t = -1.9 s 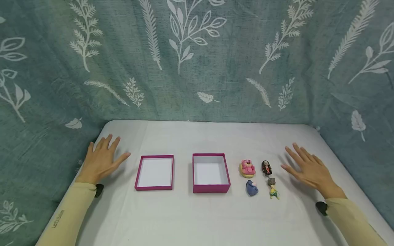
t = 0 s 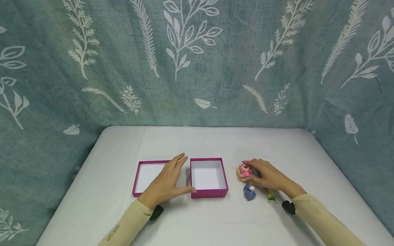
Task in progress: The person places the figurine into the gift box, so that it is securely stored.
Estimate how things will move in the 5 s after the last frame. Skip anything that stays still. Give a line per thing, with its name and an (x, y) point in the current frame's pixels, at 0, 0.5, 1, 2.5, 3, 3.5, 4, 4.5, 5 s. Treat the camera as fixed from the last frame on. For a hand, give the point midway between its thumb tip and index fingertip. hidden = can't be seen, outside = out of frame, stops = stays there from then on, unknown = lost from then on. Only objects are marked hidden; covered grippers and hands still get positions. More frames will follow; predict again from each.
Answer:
pink bear figurine on yellow base: (245, 172) (245, 173) (245, 174) (245, 172) (245, 169) (240, 166) (234, 165) (224, 168) (218, 168)
left hand: (196, 170) (199, 176) stops
right hand: (247, 169) (248, 171) (247, 171) (247, 172) (247, 168) (241, 166) (237, 165) (227, 167) (221, 168)

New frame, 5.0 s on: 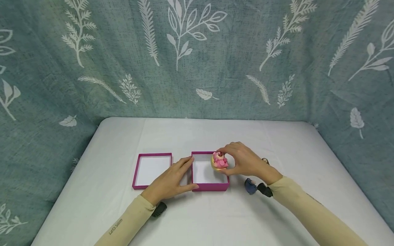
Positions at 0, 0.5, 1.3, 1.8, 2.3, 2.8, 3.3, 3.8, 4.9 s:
pink bear figurine on yellow base: (219, 161) (214, 162) (207, 163) (205, 166) (202, 168) (201, 169) stops
right hand: (223, 161) (217, 161) (211, 163) (208, 165) (206, 167) (204, 168) stops

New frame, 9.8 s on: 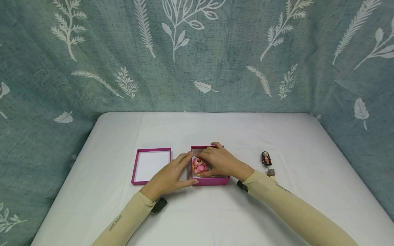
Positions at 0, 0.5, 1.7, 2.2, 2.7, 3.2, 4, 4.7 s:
right hand: (203, 166) (203, 166) (221, 159) (237, 166) (236, 177) (236, 179) (237, 181) (247, 177)

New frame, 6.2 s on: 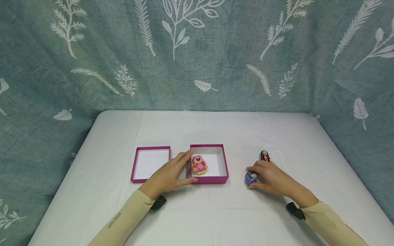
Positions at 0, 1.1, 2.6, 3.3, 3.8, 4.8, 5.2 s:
blue figurine: (251, 179) (244, 168) (219, 166) (218, 166) (210, 165) (207, 167) (207, 166)
right hand: (251, 177) (245, 169) (221, 165) (220, 165) (213, 165) (210, 168) (209, 167)

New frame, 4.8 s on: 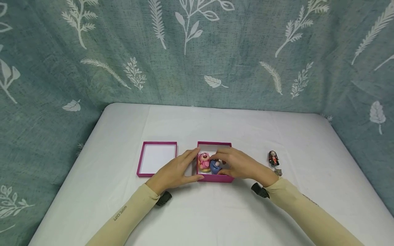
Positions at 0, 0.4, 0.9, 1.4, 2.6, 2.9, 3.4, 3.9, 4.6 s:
blue figurine: (216, 166) (216, 165) (211, 165) (209, 166) (206, 167) stops
right hand: (218, 166) (217, 165) (213, 165) (212, 165) (210, 166) (210, 166) (210, 168) stops

